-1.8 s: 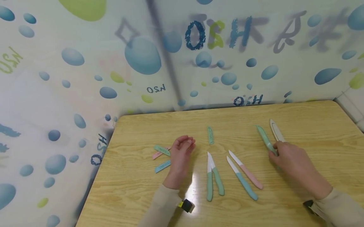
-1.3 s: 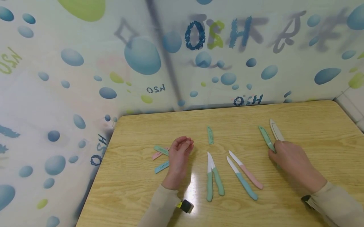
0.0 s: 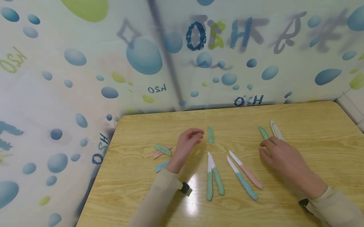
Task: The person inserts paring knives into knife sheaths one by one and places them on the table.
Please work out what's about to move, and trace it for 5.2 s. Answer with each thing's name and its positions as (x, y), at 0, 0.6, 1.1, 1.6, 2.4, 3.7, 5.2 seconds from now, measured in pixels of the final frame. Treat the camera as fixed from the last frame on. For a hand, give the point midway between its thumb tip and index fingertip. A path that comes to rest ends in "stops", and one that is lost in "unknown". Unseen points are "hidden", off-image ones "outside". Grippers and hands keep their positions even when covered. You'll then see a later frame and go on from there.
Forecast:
green knife sheath: (211, 136) (211, 136) (211, 134) (211, 131) (204, 127) (193, 135) (191, 137)
left hand: (199, 133) (207, 127) (209, 129) (206, 130) (203, 129) (192, 131) (189, 132)
right hand: (259, 149) (256, 150) (255, 150) (252, 152) (249, 154) (221, 168) (219, 174)

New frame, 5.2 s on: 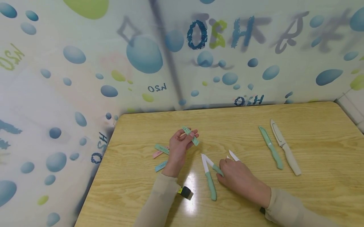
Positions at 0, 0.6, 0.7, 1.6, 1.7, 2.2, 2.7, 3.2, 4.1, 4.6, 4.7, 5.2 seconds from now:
green knife sheath: (191, 137) (191, 136) (191, 136) (195, 137) (194, 137) (200, 140) (203, 141) (204, 141) (205, 143) (206, 142) stops
green-handled paring knife: (217, 169) (220, 168) (221, 166) (236, 154) (237, 154) (239, 151) (234, 156) (232, 157) stops
left hand: (189, 131) (189, 131) (189, 130) (192, 131) (192, 131) (198, 134) (201, 137) (201, 136) (204, 138) (205, 138) (205, 139) (208, 140)
right hand: (219, 174) (220, 171) (221, 169) (232, 157) (233, 156) (233, 152) (232, 159) (230, 161) (228, 163) stops

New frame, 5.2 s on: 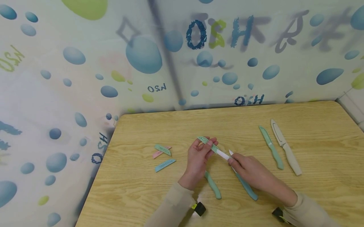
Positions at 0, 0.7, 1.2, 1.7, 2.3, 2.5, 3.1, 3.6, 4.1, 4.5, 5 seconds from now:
green knife sheath: (208, 144) (209, 144) (210, 144) (211, 145) (212, 143) (211, 143) (212, 145) (214, 146) stops

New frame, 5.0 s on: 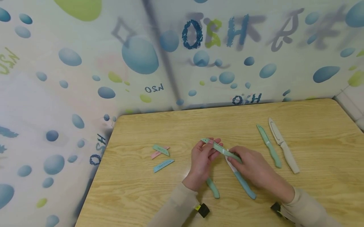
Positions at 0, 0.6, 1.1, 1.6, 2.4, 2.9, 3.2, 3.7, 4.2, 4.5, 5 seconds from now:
green knife sheath: (213, 145) (220, 143) (236, 136) (249, 135) (253, 136) stops
green-handled paring knife: (227, 153) (232, 153) (246, 147) (255, 147) (258, 147) stops
left hand: (211, 140) (214, 141) (201, 138) (189, 135) (187, 137) (185, 137) (178, 135) (162, 132) (156, 139) (160, 147) (162, 153)
right hand: (226, 156) (232, 156) (246, 152) (256, 155) (258, 154) (258, 152) (257, 147) (252, 148) (251, 149) stops

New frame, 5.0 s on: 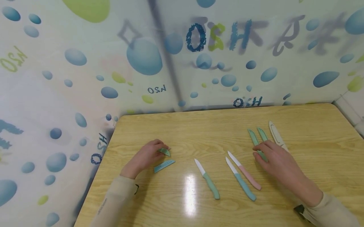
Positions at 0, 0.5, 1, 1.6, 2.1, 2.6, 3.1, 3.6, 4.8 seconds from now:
green-handled paring knife: (207, 179) (207, 179) (207, 179) (207, 179) (207, 179) (207, 179) (207, 178) (211, 176) (231, 160)
green knife sheath: (164, 151) (164, 149) (165, 140) (171, 143) (177, 141) (183, 141) (183, 141) (184, 141) (195, 142)
left hand: (163, 153) (163, 151) (163, 141) (171, 138) (176, 135) (180, 135) (180, 135) (179, 134) (191, 135)
right hand: (251, 153) (252, 153) (249, 154) (238, 157) (216, 166) (207, 179) (207, 179) (211, 179) (226, 161)

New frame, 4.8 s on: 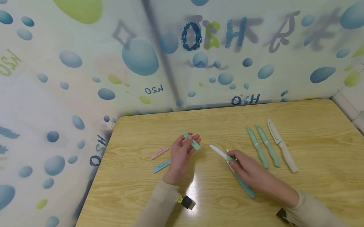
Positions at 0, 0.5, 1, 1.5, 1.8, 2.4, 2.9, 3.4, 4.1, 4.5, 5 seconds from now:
green knife sheath: (192, 141) (196, 142) (195, 144) (194, 145) (195, 146) (198, 146) (200, 146) (201, 145) (204, 145) (205, 145) hidden
left hand: (189, 135) (192, 136) (191, 135) (191, 135) (191, 138) (193, 138) (196, 138) (197, 137) (199, 138) (201, 139) unknown

